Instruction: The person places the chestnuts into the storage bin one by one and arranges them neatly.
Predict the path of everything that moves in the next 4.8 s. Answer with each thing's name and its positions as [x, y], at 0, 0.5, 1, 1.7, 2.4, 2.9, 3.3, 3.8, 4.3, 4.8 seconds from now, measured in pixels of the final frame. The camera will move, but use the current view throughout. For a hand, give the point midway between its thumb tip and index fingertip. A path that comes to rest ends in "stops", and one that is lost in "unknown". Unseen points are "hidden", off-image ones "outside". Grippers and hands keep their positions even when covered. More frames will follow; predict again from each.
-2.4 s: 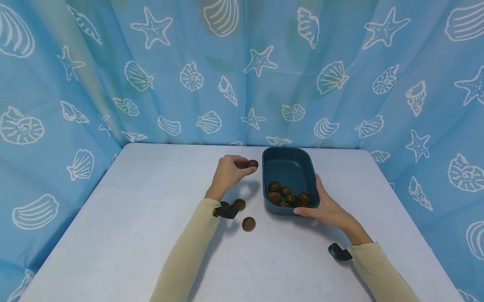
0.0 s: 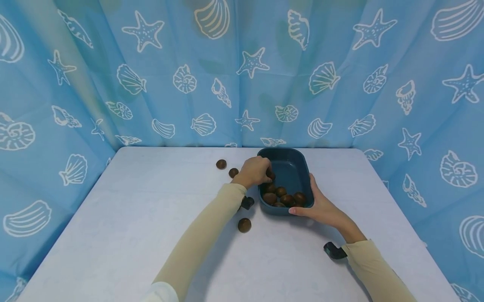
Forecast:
brown chestnut: [218, 209] [218, 209] [218, 209] [218, 209] [218, 209] [218, 209] [218, 209] [215, 201] [231, 184] [258, 171]
left hand: [274, 175] [274, 178] [275, 172] [230, 164] [217, 196] [221, 207] [223, 208] [220, 201] [233, 184] [260, 172]

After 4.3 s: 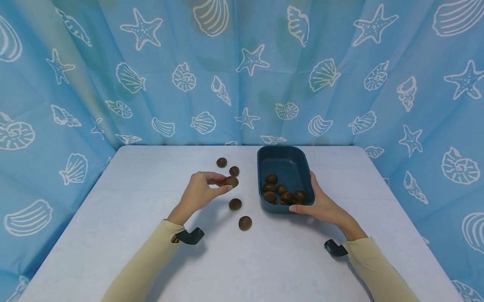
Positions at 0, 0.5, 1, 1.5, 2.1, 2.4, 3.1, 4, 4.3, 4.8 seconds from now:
brown chestnut: [231, 182] [258, 169] [281, 169] [293, 174] [293, 180] [292, 183] [292, 187] stops
left hand: [234, 183] [261, 170] [282, 170] [293, 173] [295, 179] [294, 183] [294, 186] [266, 159] [240, 149] [225, 154]

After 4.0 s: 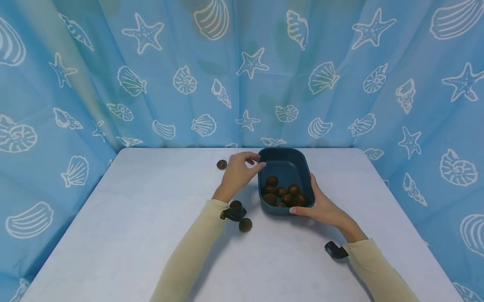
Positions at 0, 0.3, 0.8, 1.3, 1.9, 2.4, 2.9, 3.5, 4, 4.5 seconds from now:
brown chestnut: [222, 164] [222, 164] [222, 164] [222, 164] [222, 164] [221, 163] [227, 154] [240, 154] [250, 157] [263, 163]
left hand: [266, 161] [240, 151] [225, 156] [223, 161] [226, 164] [226, 164] [231, 156] [244, 155] [254, 159] [266, 164]

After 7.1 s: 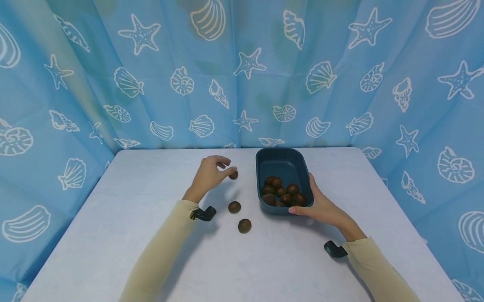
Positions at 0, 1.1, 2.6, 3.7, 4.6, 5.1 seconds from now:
brown chestnut: [234, 207] [235, 207] [232, 197] [253, 156] [275, 157] [274, 164]
left hand: [238, 165] [235, 201] [237, 196] [256, 156] [277, 157] [278, 164]

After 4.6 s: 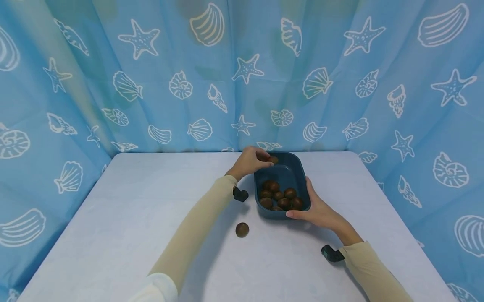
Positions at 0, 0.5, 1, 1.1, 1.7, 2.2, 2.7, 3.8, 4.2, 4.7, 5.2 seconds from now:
brown chestnut: [272, 160] [272, 168] [273, 175] [273, 175] [274, 178] stops
brown chestnut: [230, 177] [230, 177] [230, 177] [230, 177] [230, 177] [230, 177] [230, 177] [231, 177] [231, 177] [232, 177] [241, 174]
left hand: [275, 161] [276, 167] [276, 173] [277, 174] [278, 175] [267, 158] [239, 155] [234, 173] [236, 176] [236, 177] [239, 171]

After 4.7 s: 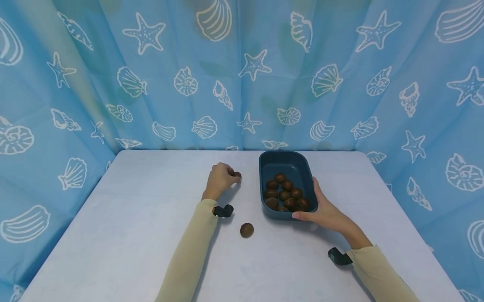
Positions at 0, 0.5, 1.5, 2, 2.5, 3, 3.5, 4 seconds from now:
brown chestnut: [237, 176] [246, 173] [249, 167] [252, 159] [269, 157] [275, 165] [276, 170] [275, 170]
left hand: [241, 176] [244, 169] [254, 169] [259, 162] [274, 157] [279, 166] [278, 170] [279, 171]

